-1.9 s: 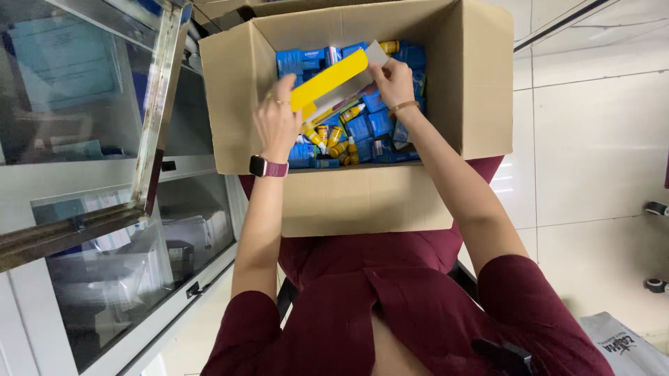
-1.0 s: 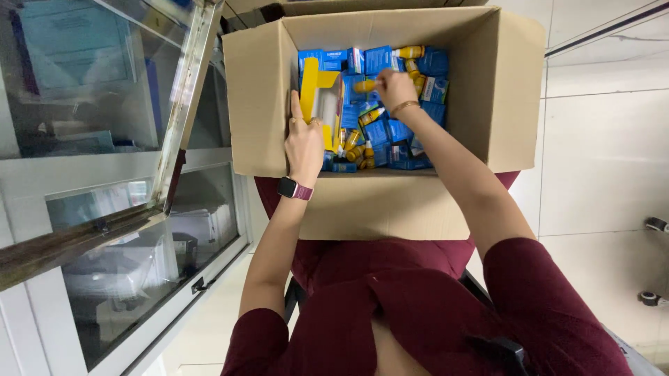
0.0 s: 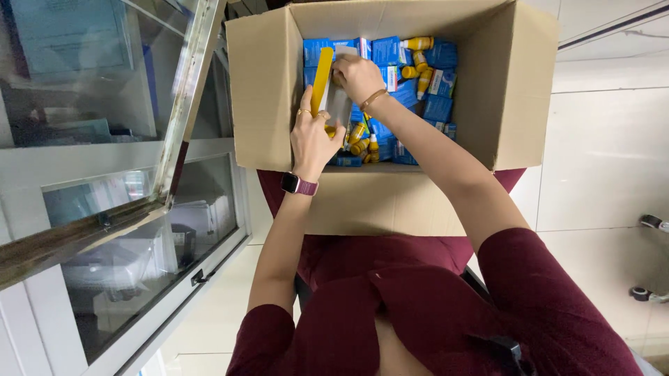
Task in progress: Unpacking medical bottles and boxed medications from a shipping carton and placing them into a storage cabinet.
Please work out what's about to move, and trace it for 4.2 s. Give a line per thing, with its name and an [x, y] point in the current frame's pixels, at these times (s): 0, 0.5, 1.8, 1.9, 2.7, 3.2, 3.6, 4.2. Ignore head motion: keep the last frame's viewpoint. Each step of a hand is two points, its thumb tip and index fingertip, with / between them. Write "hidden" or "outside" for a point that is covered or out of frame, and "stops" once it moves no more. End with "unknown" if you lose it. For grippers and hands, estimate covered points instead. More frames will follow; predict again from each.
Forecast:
small yellow bottle: [420, 61] [420, 61] [347, 76] [341, 86] [346, 78] stops
left hand: [337, 122]/[327, 118] [332, 120]/[314, 96] [333, 120]/[317, 94] stops
right hand: [336, 73]/[336, 69] [393, 77]/[394, 75] [359, 71]/[363, 62] [349, 79]/[350, 72] [402, 57]/[413, 49] [404, 74]/[413, 54] [407, 55]/[407, 42] [408, 45]/[410, 41]

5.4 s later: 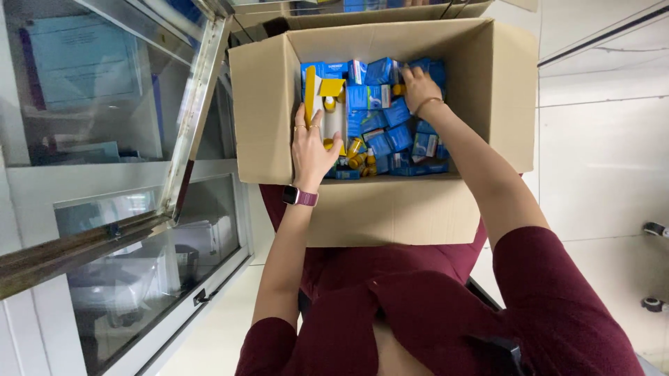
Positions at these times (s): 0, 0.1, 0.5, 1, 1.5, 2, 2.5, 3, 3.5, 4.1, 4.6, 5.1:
small yellow bottle: [398, 90] [398, 90] [400, 90] [340, 105] stops
small yellow bottle: [415, 98] [415, 98] [415, 98] [415, 98] [415, 98] [413, 103] [404, 85] [369, 98] [330, 112] stops
small yellow bottle: hidden hidden hidden [408, 77] [408, 77] [408, 77] [408, 77] [408, 77] [408, 77] [408, 77] [407, 65] [347, 110]
right hand: [406, 87]/[404, 71] [406, 93]/[401, 80] [398, 97]/[404, 84] [344, 106]/[342, 94] [340, 95]/[353, 89] [418, 113]/[415, 90] [404, 82]/[408, 83] [335, 116]/[338, 109] [360, 78]/[367, 79] [401, 92]/[413, 91] [409, 67]/[423, 66] [350, 109]/[345, 100]

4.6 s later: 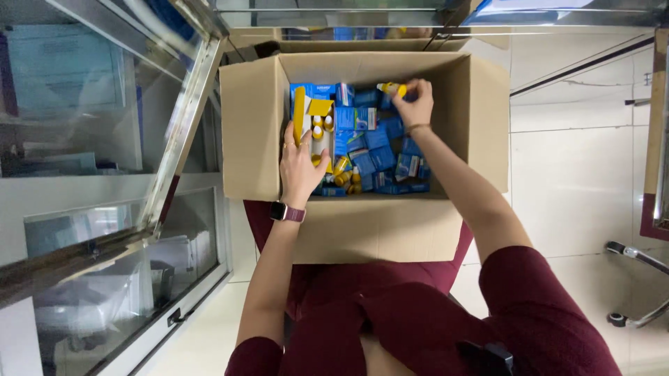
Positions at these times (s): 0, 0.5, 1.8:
small yellow bottle: [393, 90] [335, 132] [329, 134]
right hand: [395, 91]/[408, 91] [337, 130]/[333, 121] [348, 174]/[346, 159]

